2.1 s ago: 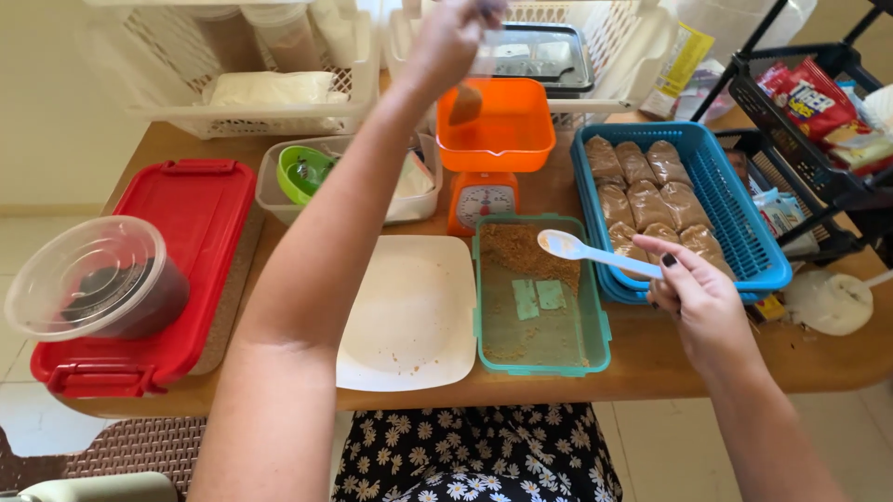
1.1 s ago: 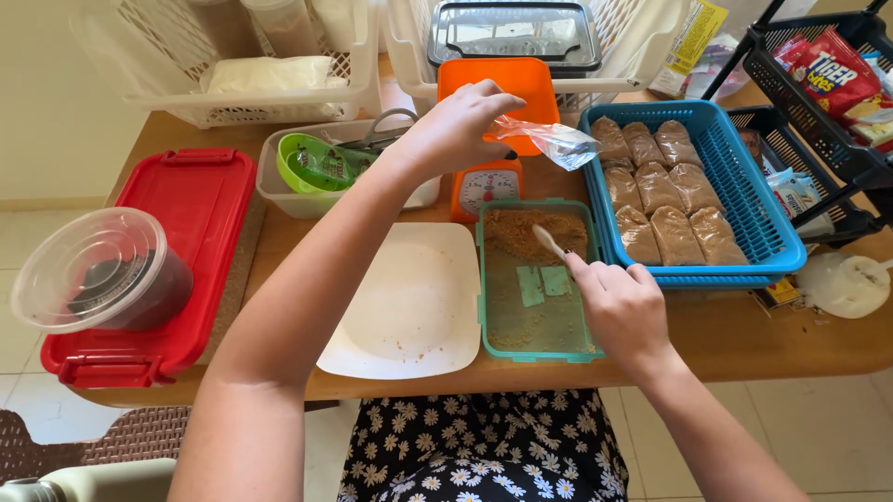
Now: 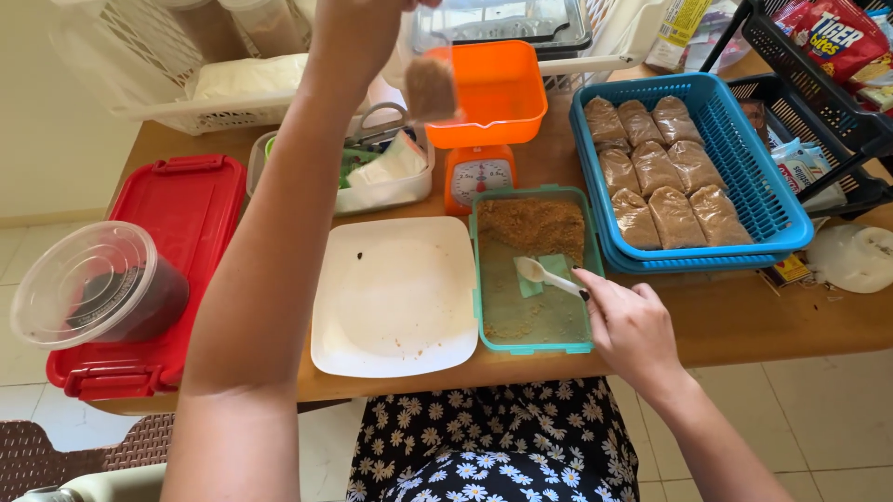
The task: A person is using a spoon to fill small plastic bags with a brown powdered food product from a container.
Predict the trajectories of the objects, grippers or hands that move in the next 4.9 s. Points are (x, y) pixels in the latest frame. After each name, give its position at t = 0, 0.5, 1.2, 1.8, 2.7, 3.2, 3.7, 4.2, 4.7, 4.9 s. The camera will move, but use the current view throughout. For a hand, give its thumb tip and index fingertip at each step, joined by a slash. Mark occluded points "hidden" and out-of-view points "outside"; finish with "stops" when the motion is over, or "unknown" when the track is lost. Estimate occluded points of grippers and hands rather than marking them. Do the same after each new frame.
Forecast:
white plastic spoon: (554, 280) (555, 282) (560, 285) (567, 272) (543, 271) (519, 254) (541, 260) (547, 248) (607, 195) (615, 162)
small clear plastic bag of brown powder: (430, 72) (460, 89) (498, 109) (498, 109) (498, 109) (498, 109) (498, 109) (498, 109) (531, 107) (534, 103)
right hand: (592, 295)/(574, 270) (596, 301)/(582, 276) (596, 304)/(581, 279) (601, 295)/(586, 268) (559, 296)/(568, 294) (539, 272)/(545, 271) (558, 276)/(564, 275) (575, 275)/(574, 261) (668, 237)/(653, 211) (683, 200)/(667, 178)

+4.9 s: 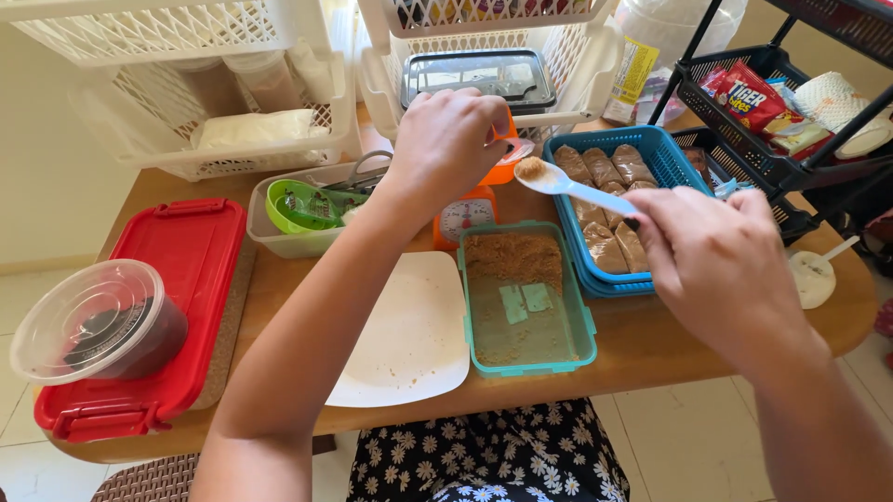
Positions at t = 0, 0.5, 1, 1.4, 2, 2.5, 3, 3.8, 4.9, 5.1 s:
white plastic spoon: (583, 192) (561, 166) (485, 106) (498, 101) (558, 85) (536, 298) (507, 299) (531, 270) (577, 141) (544, 123)
small clear plastic bag of brown powder: (513, 148) (512, 155) (473, 139) (476, 143) (481, 145) (489, 154) (489, 154) (489, 154) (524, 151) (504, 148)
left hand: (498, 138)/(500, 138) (492, 131)/(499, 146) (478, 65)/(482, 75) (482, 60)/(491, 70) (490, 80)/(494, 84) (470, 97)/(469, 115) (446, 180)/(457, 175) (434, 179)/(446, 172) (512, 119)/(515, 131) (508, 97)/(510, 108)
right hand: (639, 220)/(625, 205) (613, 177)/(616, 184) (513, 74)/(519, 80) (514, 59)/(534, 65) (608, 64)/(630, 68) (567, 303)/(563, 295) (525, 311)/(524, 304) (558, 295)/(555, 281) (607, 144)/(612, 141) (553, 106)/(556, 124)

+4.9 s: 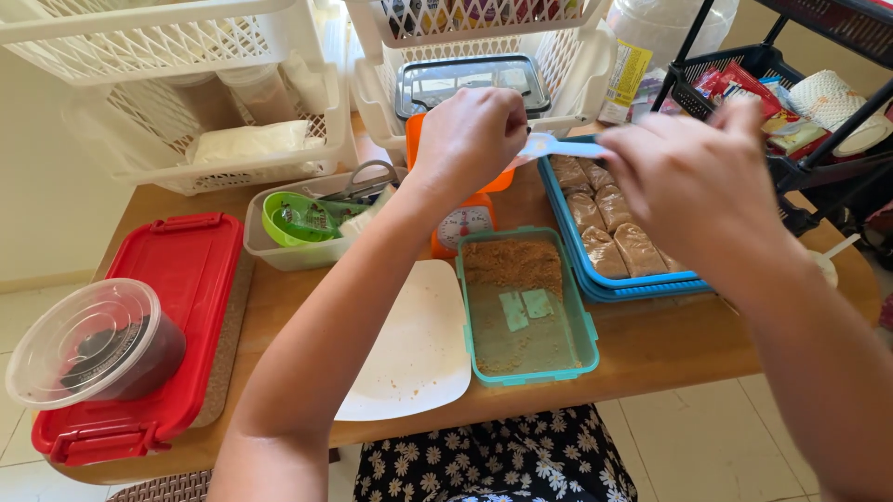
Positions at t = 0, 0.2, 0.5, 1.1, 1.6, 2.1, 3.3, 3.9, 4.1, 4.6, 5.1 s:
white plastic spoon: (572, 148) (538, 130) (496, 108) (548, 284) (529, 304) (525, 311) (529, 322) stops
small clear plastic bag of brown powder: (519, 158) (499, 155) (471, 151) (495, 153) (490, 157) (454, 130) (454, 127) (485, 148) (470, 170) stops
left hand: (506, 126)/(509, 137) (502, 103)/(504, 114) (480, 79)/(484, 89) (494, 110)/(499, 112) (470, 173)/(467, 149) (495, 117)/(501, 120) (450, 104)/(451, 114) (472, 170)/(474, 139) (439, 204)/(435, 169) (490, 329)/(535, 296) (557, 307)/(554, 254)
right hand: (602, 150)/(607, 146) (547, 111)/(551, 129) (520, 71)/(527, 79) (583, 293)/(576, 281) (556, 318)/(556, 306) (561, 327)/(559, 311) (552, 331)/(553, 315) (565, 336)/(564, 317) (567, 338)/(564, 319) (468, 372)/(466, 320) (587, 238)/(525, 225)

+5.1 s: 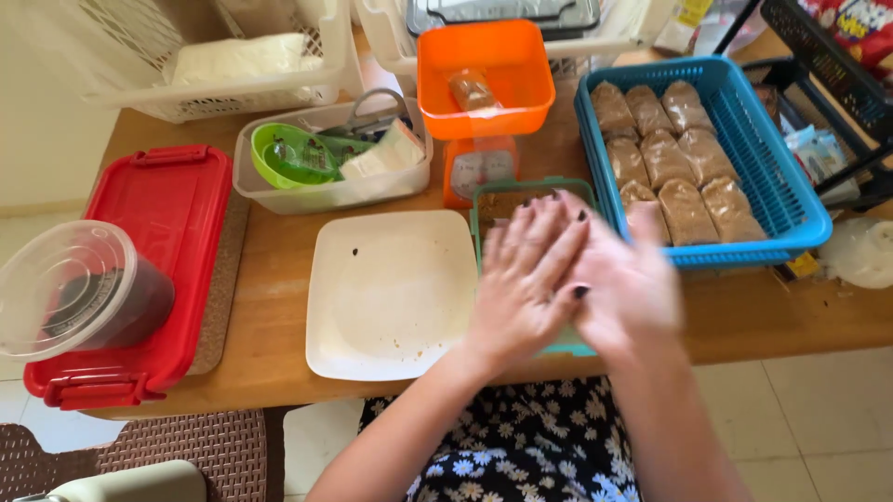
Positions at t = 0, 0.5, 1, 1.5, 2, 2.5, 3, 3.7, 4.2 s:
small clear plastic bag of brown powder: (477, 109) (477, 109) (487, 78) (489, 78) (433, 421) (474, 378) (383, 372) (472, 353) (481, 361)
left hand: (581, 278)/(584, 215) (463, 153)/(464, 87) (482, 62)/(480, 70) outside (447, 326)/(477, 296) (507, 367)/(525, 370) (424, 283)/(463, 286) (467, 279)/(508, 283) (477, 300)/(517, 312)
right hand: (632, 200)/(553, 177) (538, 259)/(551, 212) (561, 301)/(562, 260) (550, 249)/(564, 187) (457, 315)/(446, 340) (494, 261)/(465, 287) (469, 309)/(447, 310) (470, 380)/(470, 370) (471, 376)/(468, 377)

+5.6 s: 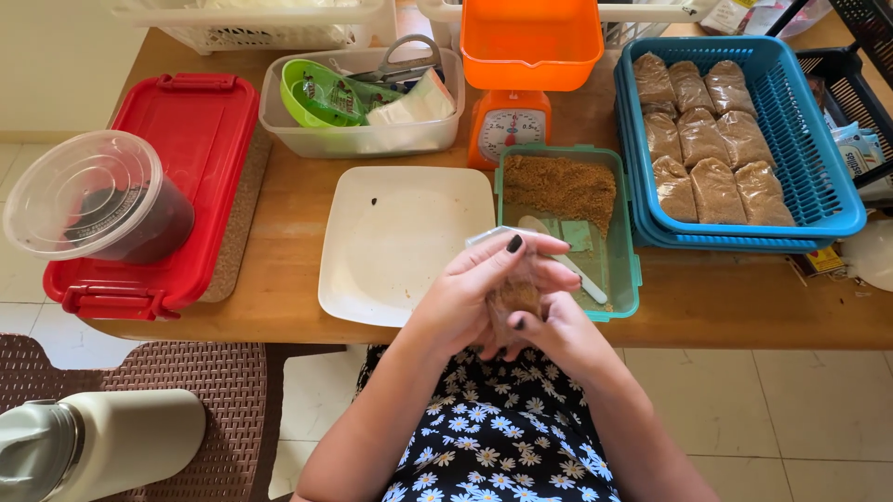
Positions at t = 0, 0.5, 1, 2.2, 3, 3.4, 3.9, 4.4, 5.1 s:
small clear plastic bag of brown powder: (513, 289) (513, 278) (518, 281) (496, 274) (548, 275) (578, 258) (506, 259) (507, 265) (518, 262)
left hand: (514, 241)/(565, 244) (501, 240)/(524, 275) (510, 241)/(524, 279) (480, 209)/(495, 240) (552, 302)/(549, 339) (555, 293)/(569, 319) (510, 239)/(537, 260) (506, 228)/(528, 251) (517, 239)/(543, 253)
right hand: (503, 318)/(494, 320) (493, 324)/(497, 327) (495, 319)/(497, 327) (495, 315)/(491, 304) (574, 271)/(513, 252) (587, 246)/(551, 243) (520, 315)/(500, 271) (496, 325)/(495, 303) (504, 295)/(496, 300)

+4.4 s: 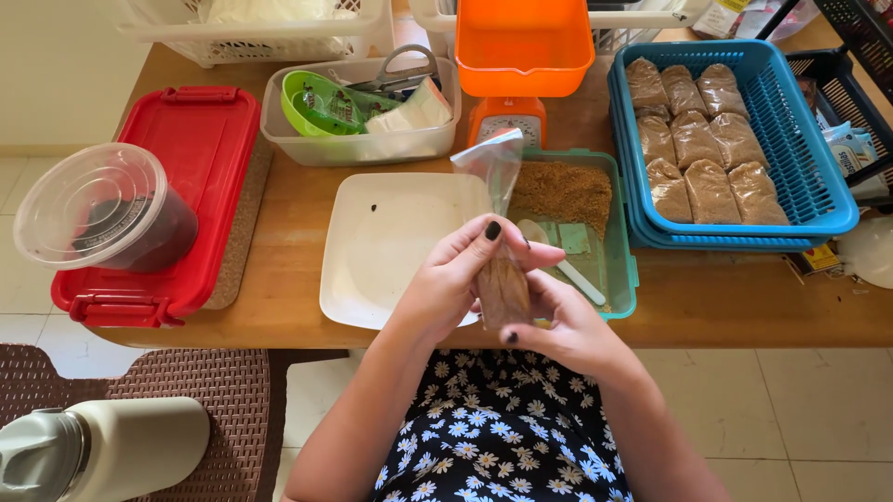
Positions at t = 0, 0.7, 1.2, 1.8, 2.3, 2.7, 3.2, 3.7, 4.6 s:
small clear plastic bag of brown powder: (501, 265) (513, 262) (505, 224) (499, 225) (475, 255) (484, 260) (500, 267) (504, 264) (488, 265)
left hand: (499, 229)/(521, 251) (511, 239)/(537, 253) (506, 249)/(533, 277) (499, 249)/(519, 279) (462, 206)/(482, 225) (473, 217)/(489, 235) (492, 228)/(515, 243) (488, 223)/(505, 242) (466, 215)/(482, 230)
right hand: (492, 324)/(491, 303) (500, 295)/(492, 301) (507, 302)/(504, 288) (493, 297)/(494, 289) (488, 296)/(477, 279) (501, 302)/(495, 278) (512, 289)/(506, 276) (494, 307)/(498, 285) (518, 299)/(509, 305)

